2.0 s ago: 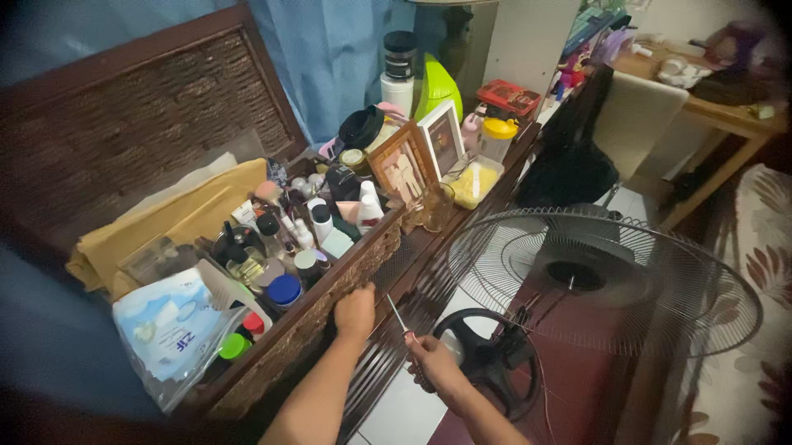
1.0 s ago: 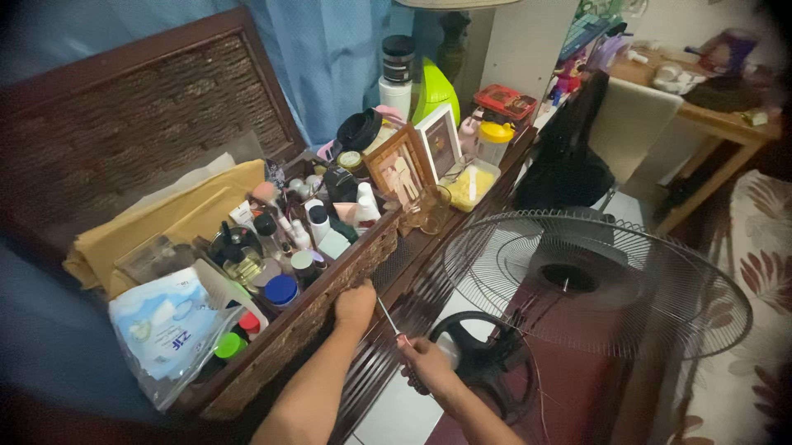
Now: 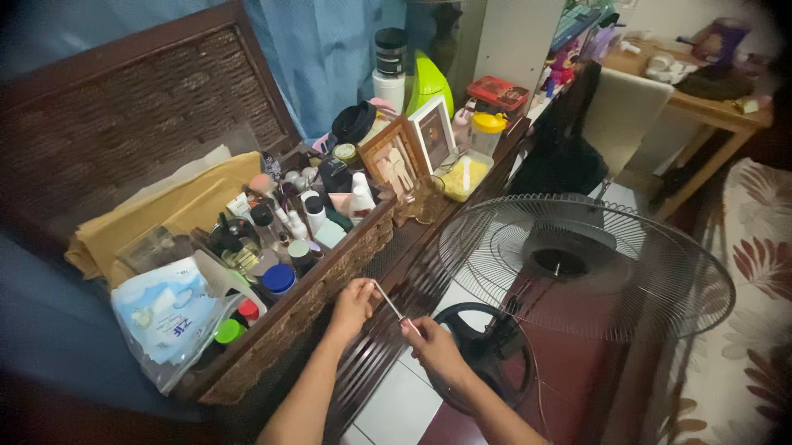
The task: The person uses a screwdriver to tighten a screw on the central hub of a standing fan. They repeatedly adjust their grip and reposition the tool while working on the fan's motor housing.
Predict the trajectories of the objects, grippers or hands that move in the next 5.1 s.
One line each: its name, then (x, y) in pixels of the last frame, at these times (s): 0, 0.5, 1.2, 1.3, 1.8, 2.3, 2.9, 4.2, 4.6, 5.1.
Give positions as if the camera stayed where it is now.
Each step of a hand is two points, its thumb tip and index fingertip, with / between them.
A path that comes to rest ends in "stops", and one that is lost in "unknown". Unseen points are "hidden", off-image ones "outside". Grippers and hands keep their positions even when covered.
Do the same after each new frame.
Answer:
screwdriver with red patterned handle: (405, 321) (413, 323) (421, 326) (422, 328) (434, 333) (458, 344) (483, 352) (580, 353) (578, 346) (579, 342)
left hand: (371, 286)/(374, 286) (377, 285)/(379, 284) (381, 283)/(387, 279) (381, 284)/(387, 279) (391, 285)/(395, 281) (411, 301)/(414, 297) (435, 306)/(437, 306) (567, 301)/(550, 298) (571, 294)/(548, 292) (571, 293)/(552, 293)
right hand: (404, 327)/(408, 335) (412, 332)/(415, 332) (420, 336)/(422, 337) (422, 336)/(425, 336) (432, 339)/(433, 338) (458, 359)/(466, 348) (487, 369)/(493, 355) (572, 359)/(580, 364) (569, 350)/(576, 355) (570, 347)/(579, 352)

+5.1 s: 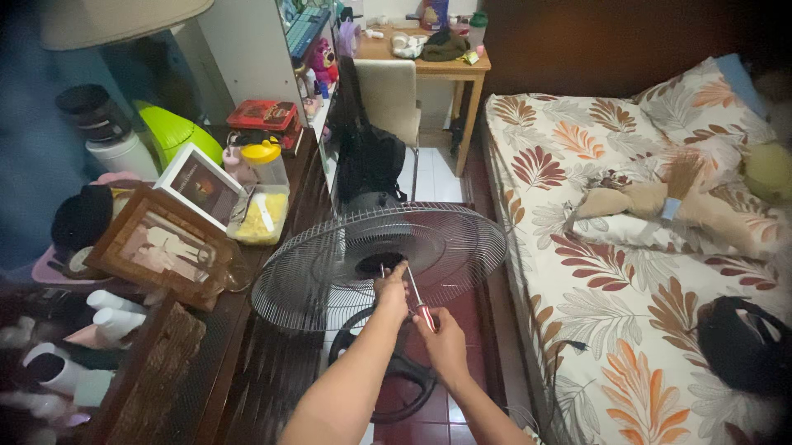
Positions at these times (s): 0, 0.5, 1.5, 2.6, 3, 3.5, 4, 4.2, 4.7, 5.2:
screwdriver with red patterned handle: (422, 307) (423, 305) (431, 316) (435, 304) (422, 292) (410, 290) (406, 288) (410, 294) (426, 316) (419, 329)
left hand: (405, 262)/(393, 271) (402, 260)/(395, 268) (404, 261)/(392, 265) (401, 264)/(385, 263) (393, 269)/(386, 267) (392, 269)/(386, 265) (383, 284)/(378, 274) (386, 287)/(385, 283) (408, 297)/(410, 293) (392, 289)/(399, 292)
right hand: (416, 316)/(427, 313) (417, 314)/(425, 313) (426, 325)/(431, 321) (437, 318)/(436, 313) (418, 275)/(410, 271) (410, 272)/(401, 264) (403, 268)/(400, 269) (407, 276)/(401, 274) (419, 295)/(414, 296) (414, 341)/(420, 329)

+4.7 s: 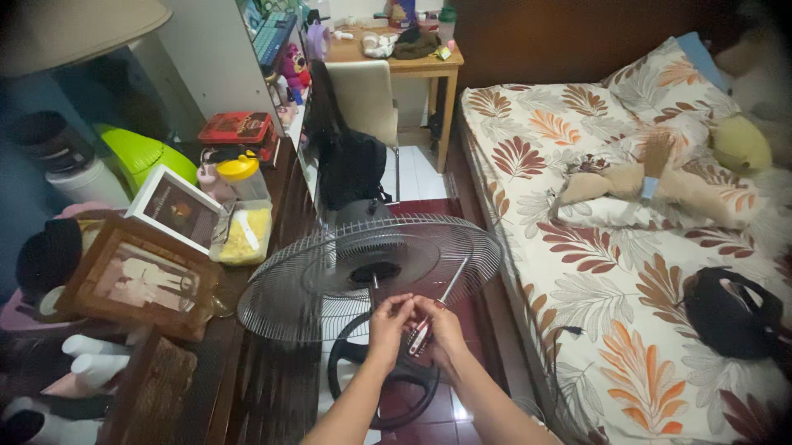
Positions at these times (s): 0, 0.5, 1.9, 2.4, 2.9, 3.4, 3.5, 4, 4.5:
left hand: (410, 303)/(411, 298) (392, 296)/(399, 298) (400, 274)/(403, 275) (396, 272)/(400, 274) (398, 272)/(401, 272) (394, 277)/(397, 274) (393, 277)/(396, 274) (399, 273)/(401, 275) (397, 272)/(403, 275)
right hand: (420, 300)/(416, 301) (421, 347)/(425, 333) (418, 328)/(422, 314) (412, 327)/(415, 314) (413, 321)/(419, 308) (414, 320)/(421, 318) (415, 320)/(421, 316) (416, 322)/(424, 320) (415, 315)/(427, 308)

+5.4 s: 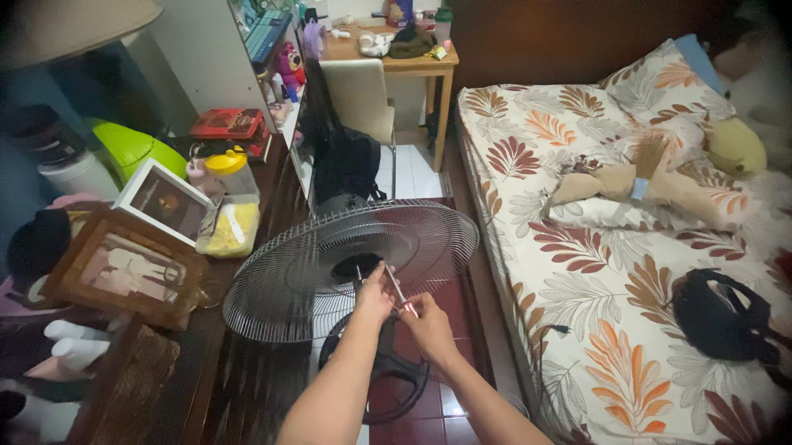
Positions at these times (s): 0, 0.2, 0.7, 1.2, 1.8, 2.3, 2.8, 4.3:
left hand: (381, 266)/(385, 265) (379, 267)/(383, 264) (380, 267)/(384, 266) (379, 265)/(385, 267) (350, 329)/(356, 329) (356, 321)/(365, 326) (381, 265)/(391, 268) (383, 262)/(386, 266)

